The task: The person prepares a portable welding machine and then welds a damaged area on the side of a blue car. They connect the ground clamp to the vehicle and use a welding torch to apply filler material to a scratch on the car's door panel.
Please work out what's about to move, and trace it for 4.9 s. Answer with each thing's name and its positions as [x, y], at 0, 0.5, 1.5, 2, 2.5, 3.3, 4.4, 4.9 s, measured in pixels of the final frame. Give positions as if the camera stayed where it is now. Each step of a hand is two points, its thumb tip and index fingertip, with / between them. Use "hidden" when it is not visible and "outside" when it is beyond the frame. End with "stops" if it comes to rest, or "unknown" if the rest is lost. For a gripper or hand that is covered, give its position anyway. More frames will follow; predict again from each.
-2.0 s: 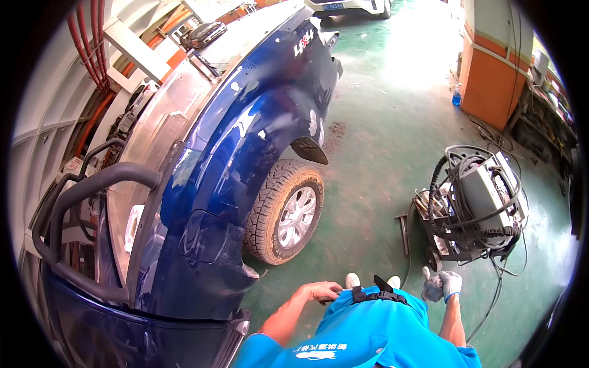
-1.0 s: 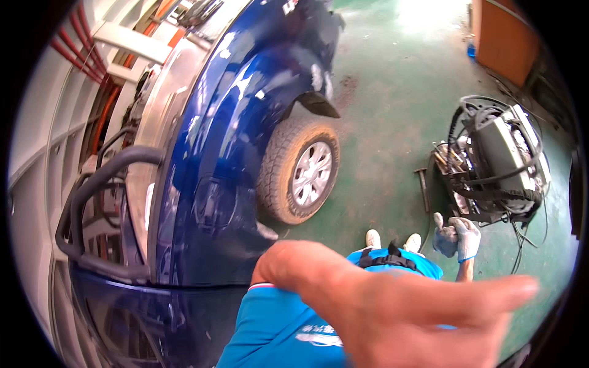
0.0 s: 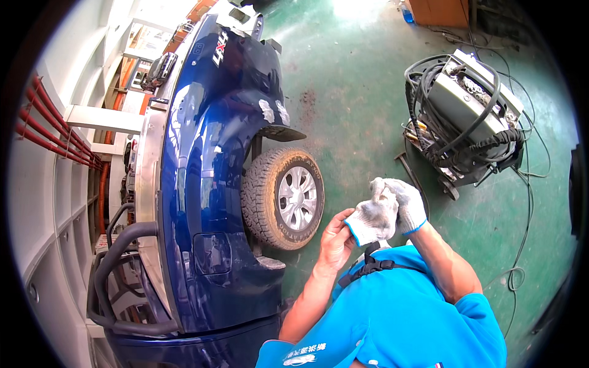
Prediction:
T-shaped metal hammer: [408, 171] [408, 171] [408, 171] [408, 171] [408, 171] [408, 171] [408, 171] [392, 168]
long grey power cord: [527, 221] [527, 221] [527, 221] [527, 221] [527, 221] [527, 221] [425, 182] [414, 183]
left hand: [349, 226]/[350, 209] [347, 215]/[343, 204] [350, 203]/[354, 200] [353, 188]/[366, 181] [341, 183]/[356, 178] [351, 168]/[357, 177] [382, 173]/[379, 178] [397, 173]/[391, 177]
right hand: [389, 184]/[380, 183] [353, 221]/[359, 208] [343, 224]/[343, 216] [341, 235]/[342, 236] [335, 237]/[335, 236] [336, 199]/[334, 203] [407, 169]/[407, 166] [402, 163]/[401, 158]

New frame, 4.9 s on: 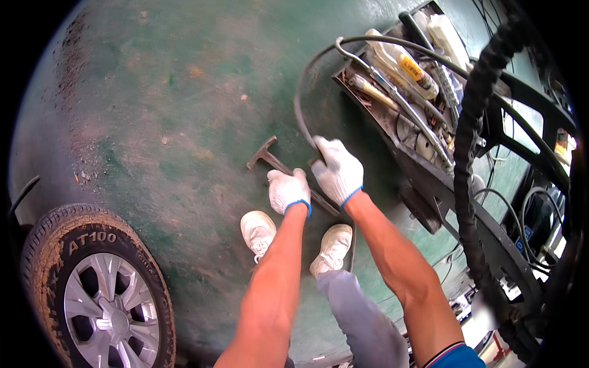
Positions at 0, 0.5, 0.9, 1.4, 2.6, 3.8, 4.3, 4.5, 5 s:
T-shaped metal hammer: [290, 177] [190, 322] outside hidden outside hidden outside outside hidden
black welding gun with brass tip: hidden hidden hidden hidden [450, 180] [486, 326] hidden hidden hidden
long grey power cord: [315, 147] [316, 217] [464, 362] [391, 365] [537, 313] hidden [289, 343] [318, 297] [493, 325]
left hand: [298, 173]/[280, 179] [199, 257]/[193, 254] [175, 350]/[171, 347] outside outside outside outside [316, 361]/[319, 364] unknown
right hand: [321, 162]/[317, 143] [360, 275]/[349, 258] unknown

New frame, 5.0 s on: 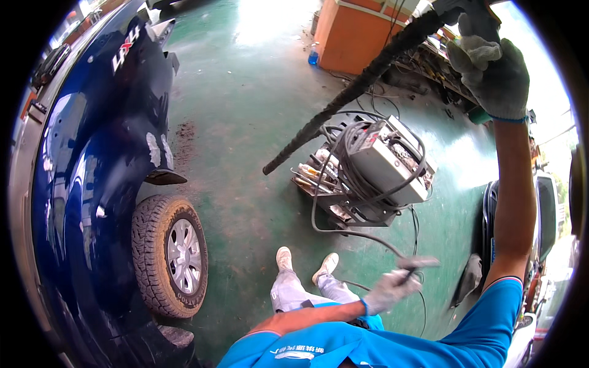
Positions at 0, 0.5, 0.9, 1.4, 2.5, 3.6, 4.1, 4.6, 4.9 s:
portable welding machine on a cart: [373, 170] [373, 170] [373, 170] [373, 170] [373, 170] [373, 170] [382, 170] [383, 174] [381, 183]
T-shaped metal hammer: [407, 274] [453, 298] [437, 289] [434, 274] [399, 284] [323, 281] [307, 157] [322, 147] [316, 179]
black welding gun with brass tip: [465, 14] [520, 103] [449, 94] [400, 123] stops
long grey power cord: [377, 241] [442, 253] [428, 251] [432, 244] [388, 231] [429, 182] [388, 283] stops
left hand: [417, 284]/[416, 289] [454, 310]/[454, 307] [442, 298]/[443, 293] [440, 284]/[452, 268] [407, 285]/[404, 286] [325, 261]/[322, 267] [317, 155]/[314, 159] [333, 146]/[332, 150] [326, 168]/[327, 171]
right hand: [489, 40]/[450, 28] [539, 122]/[524, 116] [464, 96]/[458, 102] [477, 230]/[467, 223] [380, 235]/[375, 235] [430, 158]/[429, 157] [438, 163]/[441, 164] [442, 165]/[444, 165] [438, 164]/[440, 160]

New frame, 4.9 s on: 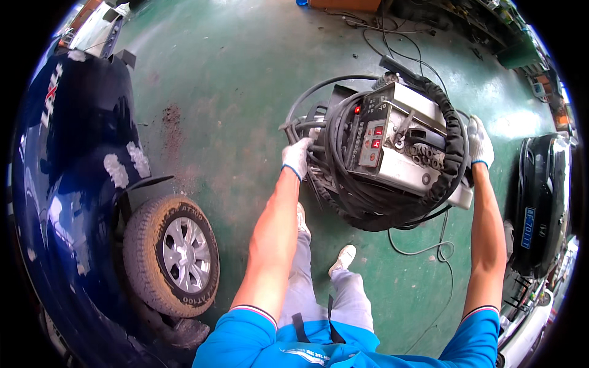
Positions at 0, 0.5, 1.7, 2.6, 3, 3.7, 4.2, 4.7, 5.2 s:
portable welding machine on a cart: [391, 149] [385, 191] [358, 239] [340, 346] outside outside outside stops
T-shaped metal hammer: [297, 156] [318, 262] outside outside outside outside outside outside outside
left hand: [309, 140]/[311, 142] [316, 244]/[320, 247] outside outside outside outside outside outside outside
right hand: [470, 124]/[472, 116] [437, 256]/[430, 254] [377, 244]/[368, 229] [365, 340]/[358, 331] outside outside outside outside outside

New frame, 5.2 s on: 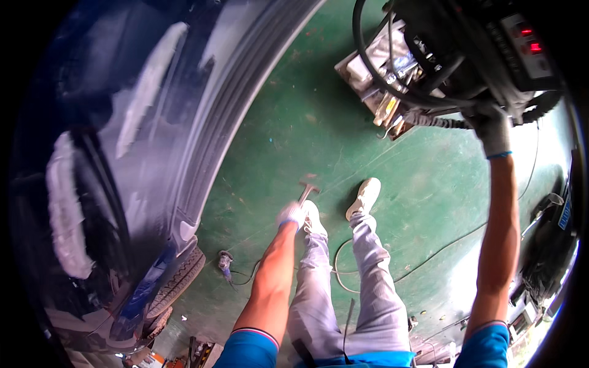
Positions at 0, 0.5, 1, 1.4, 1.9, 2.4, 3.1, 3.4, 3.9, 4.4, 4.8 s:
portable welding machine on a cart: [460, 55] [448, 27] [473, 38] stops
T-shaped metal hammer: [303, 198] [324, 150] stops
black welding gun with brass tip: outside outside outside outside hidden hidden [566, 237] hidden hidden [498, 284] [474, 269]
brass ground clamp with cable: hidden hidden hidden hidden hidden hidden hidden hidden outside [189, 240] [159, 220]
left hand: [301, 210]/[296, 209] [271, 219]/[269, 224] [255, 255]/[253, 259] outside unknown
right hand: [484, 105]/[478, 98] [456, 82]/[452, 84] [478, 149]/[474, 142] [509, 150]/[499, 139] unknown

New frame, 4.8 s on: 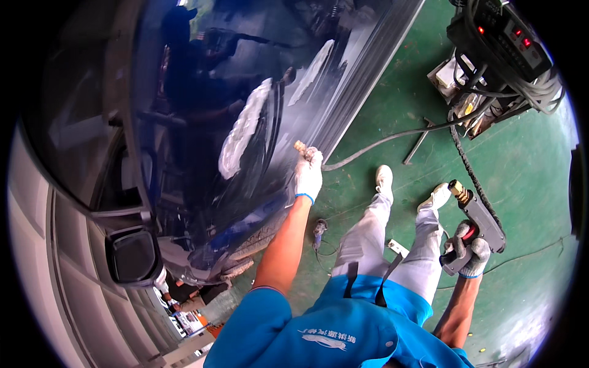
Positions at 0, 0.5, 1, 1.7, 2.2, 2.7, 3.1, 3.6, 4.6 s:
black welding gun with brass tip: [479, 219] [458, 202] [456, 192] [423, 125] [365, 70] [358, 69] [356, 63] [355, 60] [509, 203]
brass ground clamp with cable: [305, 150] [350, 67] [342, 49] [340, 48] [340, 48] [342, 50] [344, 52] [344, 52] [333, 54]
left hand: [317, 156]/[316, 154] [364, 81]/[361, 84] [355, 61]/[352, 65] [352, 58]/[351, 64] [354, 56]/[351, 64] [355, 58]/[356, 67] [361, 66]/[359, 66] [363, 66]/[364, 66] [379, 114]/[376, 112]
right hand: [477, 243]/[464, 229] [454, 212]/[439, 204] [453, 198]/[438, 191] [411, 131]/[399, 128] [357, 79]/[352, 82] [345, 76]/[343, 78] [344, 73]/[342, 72] [342, 76]/[342, 76] [507, 202]/[504, 181]

